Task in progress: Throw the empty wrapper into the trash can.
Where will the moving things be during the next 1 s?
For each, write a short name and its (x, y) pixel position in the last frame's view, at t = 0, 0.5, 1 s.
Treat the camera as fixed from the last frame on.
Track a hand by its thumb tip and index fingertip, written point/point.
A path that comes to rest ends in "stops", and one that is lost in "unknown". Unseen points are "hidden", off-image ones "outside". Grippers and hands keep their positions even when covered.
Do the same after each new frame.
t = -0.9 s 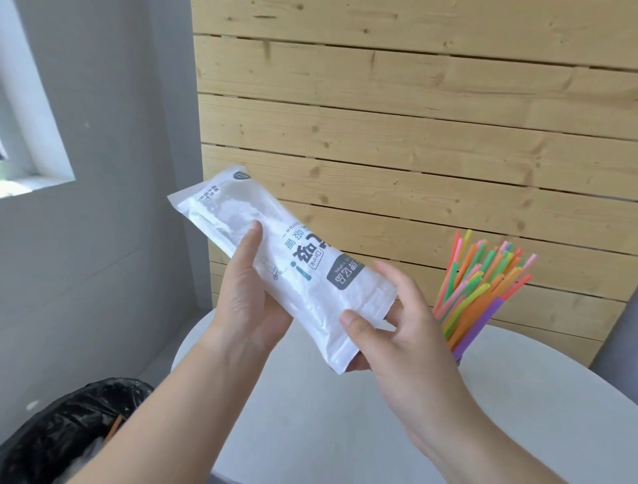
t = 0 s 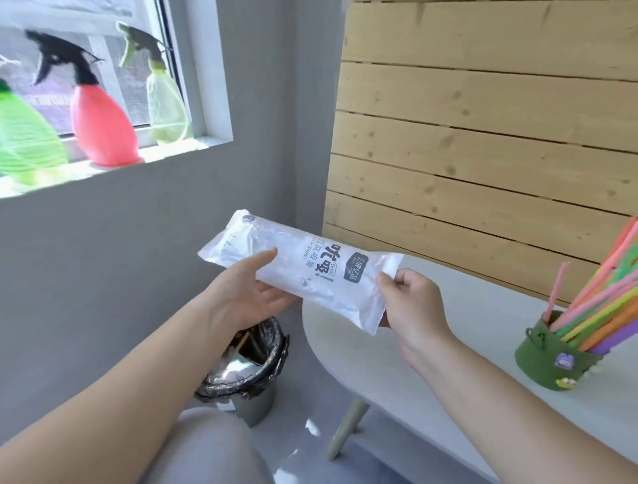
white plastic straw wrapper: (302, 265) (244, 329) (246, 329)
left hand: (284, 254)/(282, 264) (217, 325)/(214, 339) (228, 312)/(225, 320)
right hand: (381, 277)/(382, 297) (272, 286)/(282, 297) (272, 277)/(282, 275)

